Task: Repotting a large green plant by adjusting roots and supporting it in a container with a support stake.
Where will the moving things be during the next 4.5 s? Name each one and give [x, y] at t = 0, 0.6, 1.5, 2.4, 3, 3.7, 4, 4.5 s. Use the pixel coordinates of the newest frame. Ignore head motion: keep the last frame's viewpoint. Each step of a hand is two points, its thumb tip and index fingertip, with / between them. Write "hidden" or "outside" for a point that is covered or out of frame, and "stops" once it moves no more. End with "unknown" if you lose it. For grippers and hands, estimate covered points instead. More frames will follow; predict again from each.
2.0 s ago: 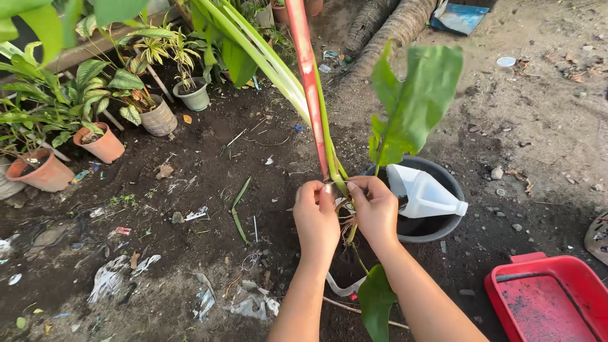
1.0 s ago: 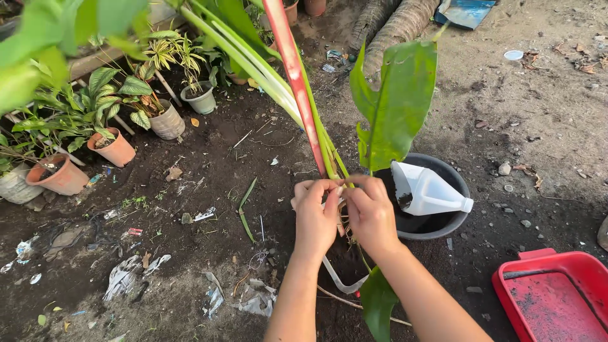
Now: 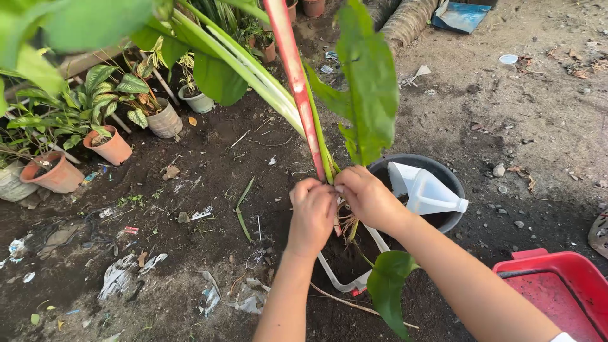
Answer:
large green leafy plant: [323, 147] [322, 153] [321, 151] [310, 151] [314, 149] [319, 134] [349, 104] [362, 106]
red support stake: [300, 95] [296, 96] [299, 101] [281, 99] [289, 101] [300, 83] [333, 72] [343, 74]
left hand: [337, 200]/[333, 195] [334, 199]/[333, 198] [335, 196]/[332, 193] [320, 196]/[317, 193] [311, 186]/[306, 185] [317, 150]/[297, 129] [337, 126]/[326, 102] [335, 118]/[338, 112]
right hand: [342, 190]/[339, 184] [338, 187]/[339, 187] [342, 190]/[345, 182] [342, 186]/[344, 187] [346, 171]/[346, 170] [322, 143]/[309, 147] [353, 129]/[338, 125] [377, 137]/[351, 125]

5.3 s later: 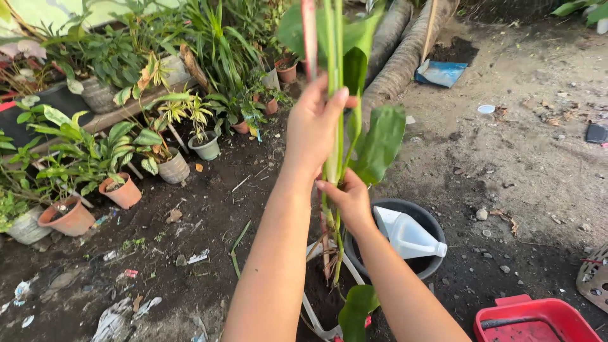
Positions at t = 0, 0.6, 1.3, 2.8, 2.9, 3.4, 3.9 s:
large green leafy plant: [335, 143] [344, 100] [320, 142] [333, 196] [335, 201] [340, 206] [352, 209]
red support stake: [312, 66] [312, 66] [312, 66] [319, 158] [322, 159] [318, 217] [318, 208]
left hand: [345, 92]/[334, 72] [359, 126]/[345, 86] [315, 129]/[309, 107] [321, 222]/[324, 207] [329, 223]/[330, 217] [331, 228]/[333, 220] [335, 232]/[337, 220]
right hand: [320, 183]/[325, 173] [322, 177]/[321, 170] [329, 177]/[332, 180] [345, 243]/[351, 233] [345, 244]/[349, 238] [340, 248]/[342, 239] [334, 259]/[337, 247]

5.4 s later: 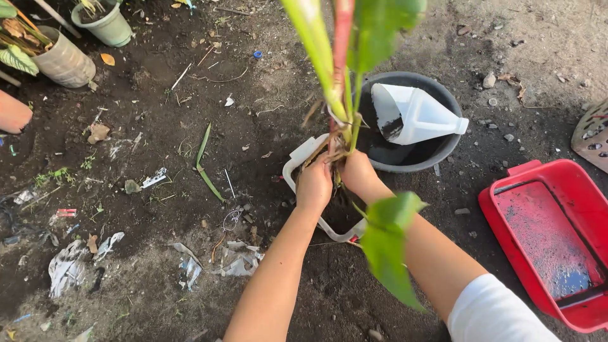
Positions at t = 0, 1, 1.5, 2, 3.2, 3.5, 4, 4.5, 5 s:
large green leafy plant: [342, 109] [331, 110] [335, 111] [341, 113] [298, 133] stops
red support stake: [341, 52] [351, 43] [359, 44] [373, 56] [320, 129] stops
left hand: [328, 164]/[330, 154] [339, 166]/[333, 147] [334, 167]/[331, 149] [333, 168]/[330, 159] [225, 222]/[224, 218] [227, 223]/[225, 219] [238, 218]/[235, 216] [237, 218]/[237, 218] [240, 215]/[242, 214]
right hand: [339, 161]/[336, 155] [337, 171]/[327, 154] [338, 167]/[328, 151] [334, 168]/[329, 152] [328, 218]/[321, 220] [249, 210]/[244, 213] [249, 200]/[250, 203] [248, 200]/[249, 203] [244, 214]/[240, 211]

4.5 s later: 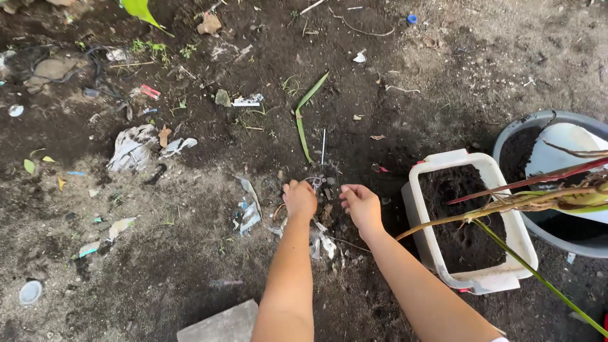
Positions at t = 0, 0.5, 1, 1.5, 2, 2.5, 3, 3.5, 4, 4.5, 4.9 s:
large green leafy plant: [575, 199] [575, 199] [575, 199] [575, 199] [575, 199] outside outside outside outside outside outside
thin wire tie: [313, 182] [334, 204] [325, 209] [416, 264] [462, 235] [511, 234] [521, 223] [521, 223] [506, 239] [492, 233] [492, 222]
left hand: [311, 194]/[311, 194] [333, 201]/[333, 201] [307, 183]/[312, 178] [396, 237]/[402, 230] [443, 222]/[450, 219] [493, 228]/[524, 178] [511, 219]/[506, 205] [500, 222]/[492, 206] [489, 218]/[507, 193] [477, 205]/[469, 206] [470, 197]/[466, 198]
right hand: [345, 188]/[342, 190] [340, 204]/[334, 197] [341, 217]/[338, 225] [389, 283]/[372, 261] [510, 234]/[501, 221] [497, 218]/[495, 205] [494, 196]/[491, 183] [493, 205]/[492, 191] [490, 223]/[480, 228] [470, 224]/[464, 227] [481, 251]/[481, 241]

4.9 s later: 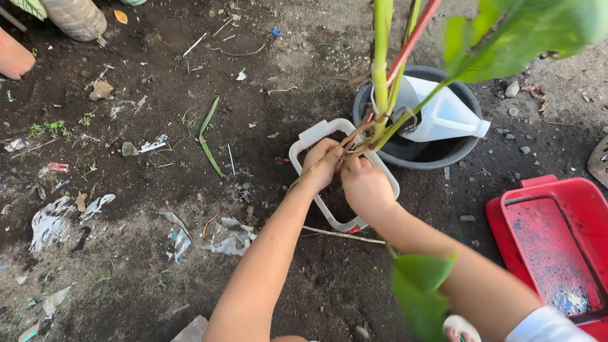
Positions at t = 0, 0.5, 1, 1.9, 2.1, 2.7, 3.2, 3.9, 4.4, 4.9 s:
large green leafy plant: [382, 105] [382, 105] [382, 105] [378, 108] [378, 111] [364, 116] [401, 96] stops
thin wire tie: [342, 160] [337, 165] [347, 160] [351, 150] [351, 150] [352, 162] [330, 164] [335, 167] [340, 164] [341, 164]
left hand: [340, 152]/[340, 154] [332, 154]/[334, 155] [344, 154]/[351, 155] [347, 146]/[343, 148] [341, 143]/[338, 144] [336, 162]/[336, 165] [340, 164]/[347, 154] [349, 169]/[350, 167] [341, 166]/[338, 169] [344, 168]/[343, 162]
right hand: [353, 185]/[352, 179] [346, 173]/[345, 165] [367, 196]/[370, 191] [358, 142]/[356, 137] [363, 142]/[364, 137] [365, 164]/[367, 165] [340, 178]/[338, 168] [341, 165]/[341, 159] [343, 158]/[346, 153] [343, 158]/[346, 157]

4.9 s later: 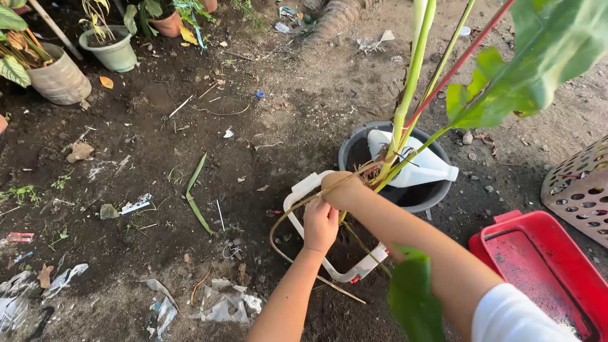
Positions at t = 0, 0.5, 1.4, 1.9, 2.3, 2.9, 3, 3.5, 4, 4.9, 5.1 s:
right hand: [333, 197]/[336, 196] [350, 218]/[342, 207] [353, 212]/[347, 196] [345, 214]/[342, 204] [337, 204]/[336, 198] [332, 194]/[335, 190] [331, 192]/[335, 190] [335, 189]/[336, 184] [339, 211]/[343, 207] [336, 214]/[333, 209] [337, 216]/[338, 212]

